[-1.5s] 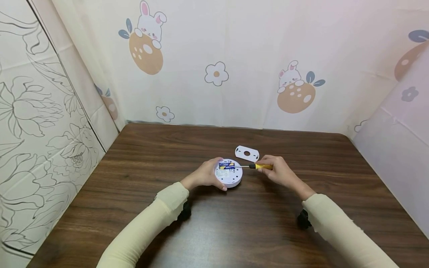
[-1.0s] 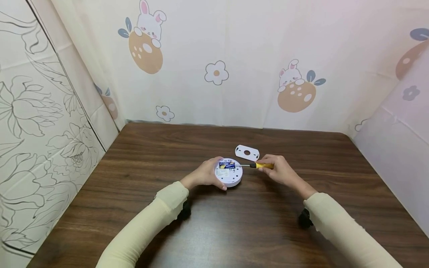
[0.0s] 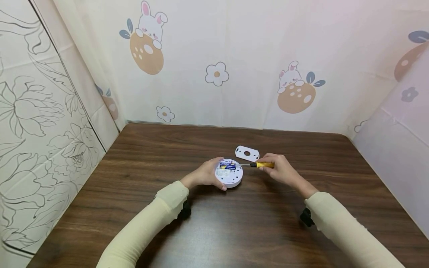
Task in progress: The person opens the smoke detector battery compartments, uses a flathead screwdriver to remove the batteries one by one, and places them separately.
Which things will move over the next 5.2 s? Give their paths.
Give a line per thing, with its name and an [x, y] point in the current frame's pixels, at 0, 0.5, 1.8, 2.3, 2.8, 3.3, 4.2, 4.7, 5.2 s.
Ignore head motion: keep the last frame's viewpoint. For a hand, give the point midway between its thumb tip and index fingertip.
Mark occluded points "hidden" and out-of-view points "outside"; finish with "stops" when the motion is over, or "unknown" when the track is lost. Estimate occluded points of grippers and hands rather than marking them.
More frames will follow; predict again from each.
yellow-handled screwdriver: [255, 165] [253, 164] [256, 163] [256, 163] [258, 164] [257, 168] [253, 168] [245, 168] [246, 167]
left hand: [232, 173] [232, 173] [220, 168] [223, 168] [228, 170] stops

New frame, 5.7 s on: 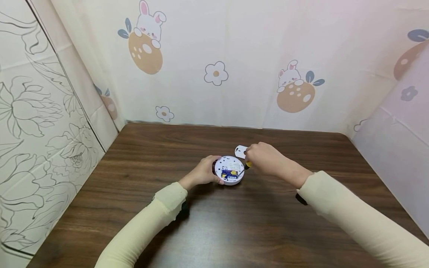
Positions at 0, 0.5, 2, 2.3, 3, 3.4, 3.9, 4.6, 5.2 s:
yellow-handled screwdriver: [247, 166] [251, 166] [256, 170] stops
right hand: [258, 165] [262, 167] [267, 171] [267, 172] stops

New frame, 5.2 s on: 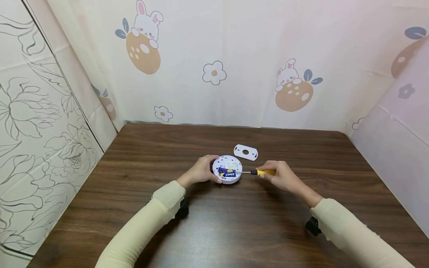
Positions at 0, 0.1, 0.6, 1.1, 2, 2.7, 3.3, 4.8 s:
yellow-handled screwdriver: [256, 172] [256, 171] [260, 168] [264, 163] [270, 167] [272, 169] stops
right hand: [265, 174] [266, 174] [270, 170] [275, 165] [281, 169] [283, 172] stops

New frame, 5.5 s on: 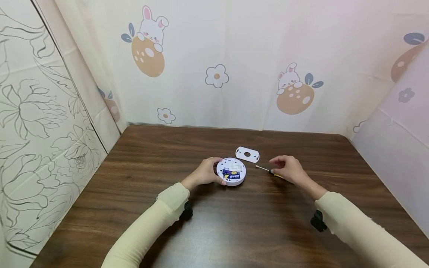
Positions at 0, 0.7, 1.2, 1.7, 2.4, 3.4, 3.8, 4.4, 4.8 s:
right hand: [279, 167] [256, 168] [243, 175] [243, 177] [244, 176] [243, 176] [243, 176] [245, 173] [249, 170]

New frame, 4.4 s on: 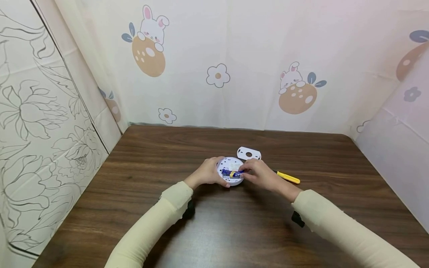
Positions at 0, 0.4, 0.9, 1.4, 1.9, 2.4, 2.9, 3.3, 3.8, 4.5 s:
blue and yellow battery: [237, 174] [239, 172] [248, 166] [255, 161] [263, 156] [274, 152] [284, 149] [289, 149] [290, 152] [290, 153]
right hand: [246, 174] [251, 171] [259, 167] [266, 162] [273, 158] [285, 154] [295, 151] [301, 150] [302, 153] [301, 155]

